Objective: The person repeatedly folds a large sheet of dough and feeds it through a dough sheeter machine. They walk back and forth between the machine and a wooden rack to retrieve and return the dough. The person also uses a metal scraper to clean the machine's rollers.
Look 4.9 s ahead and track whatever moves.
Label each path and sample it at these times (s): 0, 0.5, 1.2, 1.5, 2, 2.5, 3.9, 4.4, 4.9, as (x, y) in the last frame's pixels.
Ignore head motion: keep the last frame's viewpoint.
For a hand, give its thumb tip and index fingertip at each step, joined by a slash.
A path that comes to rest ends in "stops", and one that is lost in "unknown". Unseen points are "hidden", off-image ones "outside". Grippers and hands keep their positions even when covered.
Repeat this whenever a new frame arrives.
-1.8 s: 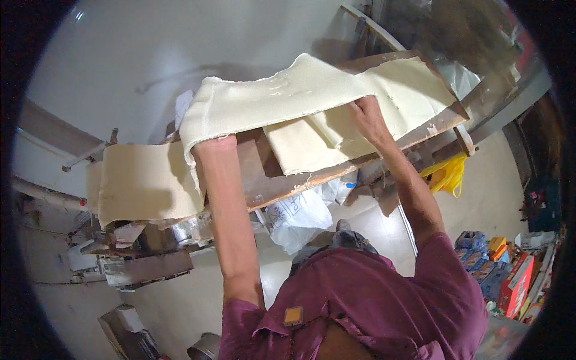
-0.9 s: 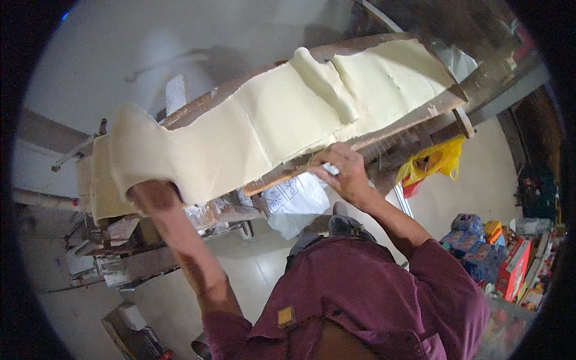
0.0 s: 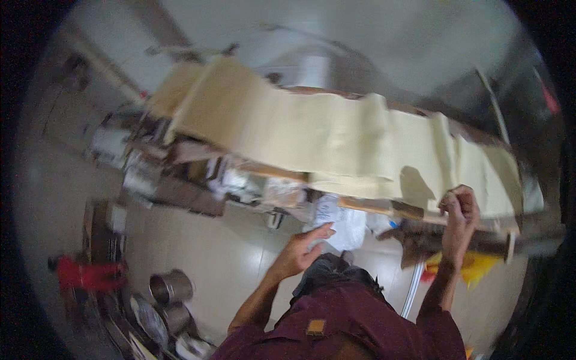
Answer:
long pale dough sheet: (328, 139) (328, 139) (328, 139) (328, 139) (328, 139) (328, 139) (240, 92) (281, 96) (261, 47)
left hand: (323, 246)/(330, 224) (259, 298)/(260, 294) (212, 305)/(214, 301) (209, 319)/(213, 318) (170, 301)/(173, 301) (145, 282)/(149, 285) (174, 231)/(178, 232) (195, 245)/(200, 246) (191, 236)/(196, 237)
right hand: (451, 194)/(450, 195) (164, 72)/(165, 64) (251, 256)/(253, 251) (229, 248)/(234, 251) (189, 246)/(191, 247) (217, 306)/(219, 308) (265, 148)/(270, 137) (297, 108)/(305, 96) (225, 73)/(233, 60)

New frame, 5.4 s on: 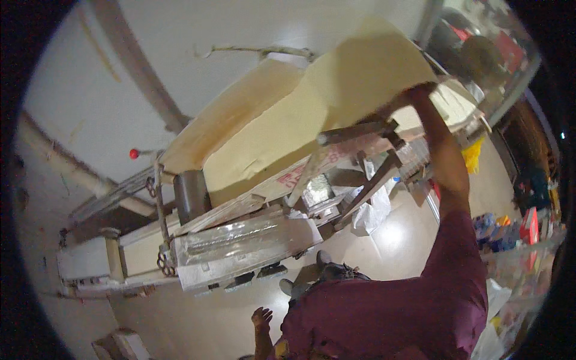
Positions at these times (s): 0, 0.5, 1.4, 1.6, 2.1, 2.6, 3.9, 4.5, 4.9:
long pale dough sheet: (356, 76) (306, 115) stops
left hand: (260, 309)/(262, 307) (259, 321)/(262, 317) (256, 357)/(259, 354) outside (206, 359)/(209, 356) (201, 359)/(204, 358) (200, 357)/(203, 355) (212, 354)/(215, 353) (243, 350)/(243, 345)
right hand: (384, 91)/(382, 82) (397, 129)/(397, 119) (341, 311)/(340, 310) (353, 325)/(353, 326) (284, 337)/(285, 335) (298, 353)/(299, 352) (289, 359)/(291, 357) (310, 356)/(310, 355) (340, 341)/(339, 340)

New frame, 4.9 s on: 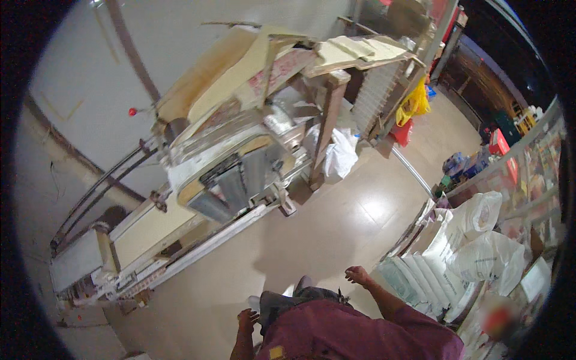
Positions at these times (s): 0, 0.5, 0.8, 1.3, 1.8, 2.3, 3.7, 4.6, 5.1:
long pale dough sheet: (261, 49) (261, 49) (261, 49) (295, 67) (313, 53) (313, 57) (253, 60) stops
left hand: (251, 310)/(250, 306) (272, 257)/(273, 258) (292, 224)/(294, 224) (316, 215)/(316, 216) (354, 229)/(354, 228) (342, 217)/(340, 220) (342, 222)/(341, 222) (335, 297)/(333, 295) (324, 309)/(323, 307)
right hand: (346, 272)/(345, 273) (350, 207)/(349, 208) (371, 143)/(368, 143) (348, 49)/(350, 49) (343, 30)/(338, 32) (344, 17)/(340, 20) (355, 116)/(354, 116) (332, 195)/(336, 194) (277, 227)/(280, 228)

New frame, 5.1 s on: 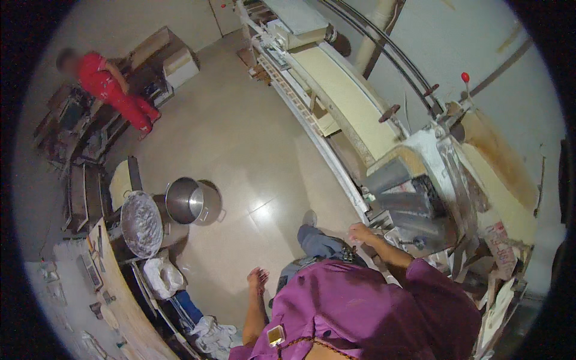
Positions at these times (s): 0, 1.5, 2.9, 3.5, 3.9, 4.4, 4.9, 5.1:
long pale dough sheet: (513, 211) (513, 211) (513, 211) (513, 211) (513, 211) (513, 211) (503, 268) (504, 263)
left hand: (256, 270)/(258, 268) (229, 158)/(232, 162) (276, 200)/(278, 200) (334, 234)/(334, 233) (363, 238)/(360, 238) (370, 263)/(366, 261) (383, 264)/(379, 263) (373, 270)/(369, 268)
right hand: (351, 234)/(349, 236) (305, 232)/(302, 234) (325, 296)/(322, 295) (421, 311)/(418, 309) (498, 324)/(494, 323) (507, 308)/(509, 305) (505, 304)/(503, 304) (504, 295)/(501, 299)

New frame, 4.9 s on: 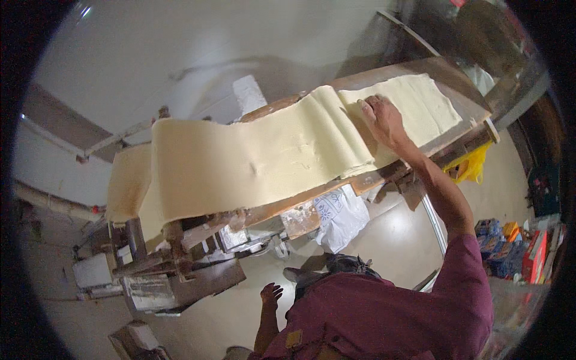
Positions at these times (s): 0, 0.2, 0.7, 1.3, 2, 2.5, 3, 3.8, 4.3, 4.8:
long pale dough sheet: (261, 162) (254, 160) (238, 164) (258, 157) (238, 162) (228, 162) (231, 159) (230, 156) (201, 142) (201, 142)
left hand: (272, 284)/(274, 282) (278, 291)/(280, 290) (275, 294)/(278, 292) (279, 284)/(281, 280) (282, 274)/(283, 270) (280, 286)/(281, 281) (281, 285)/(282, 283) (278, 291)/(281, 288) (287, 324)/(290, 321) (267, 352)/(269, 350)
right hand: (366, 108)/(370, 108) (340, 121)/(356, 118) (291, 160)/(286, 118) (339, 131)/(360, 125) (225, 53)/(227, 52) (262, 93)/(259, 85) (257, 142)/(263, 124) (315, 135)/(322, 131) (305, 246)/(303, 242) (311, 272)/(315, 271)

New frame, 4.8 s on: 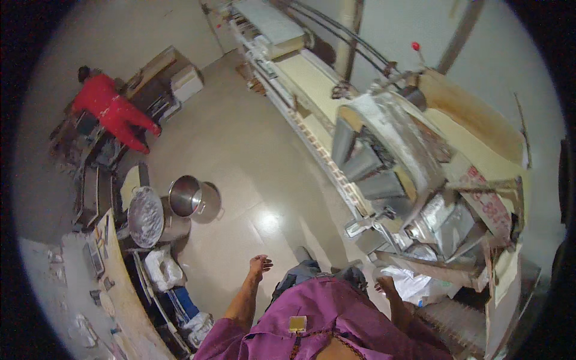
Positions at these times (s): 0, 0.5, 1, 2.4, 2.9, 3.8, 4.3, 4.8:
long pale dough sheet: (500, 166) (500, 166) (500, 166) (500, 166) (500, 166) (500, 166) (500, 166) (480, 191)
left hand: (265, 255)/(267, 256) (259, 229)/(261, 230) (230, 214)/(233, 216) (230, 145)/(233, 148) (234, 140)/(237, 143) (268, 170)/(271, 172) (297, 183)/(296, 186) (310, 218)/(308, 218)
right hand: (376, 277)/(374, 279) (351, 236)/(350, 241) (334, 200)/(333, 204) (283, 206)/(282, 207) (283, 204)/(281, 206) (354, 272)/(349, 273) (476, 293)/(470, 297) (501, 290)/(500, 297)

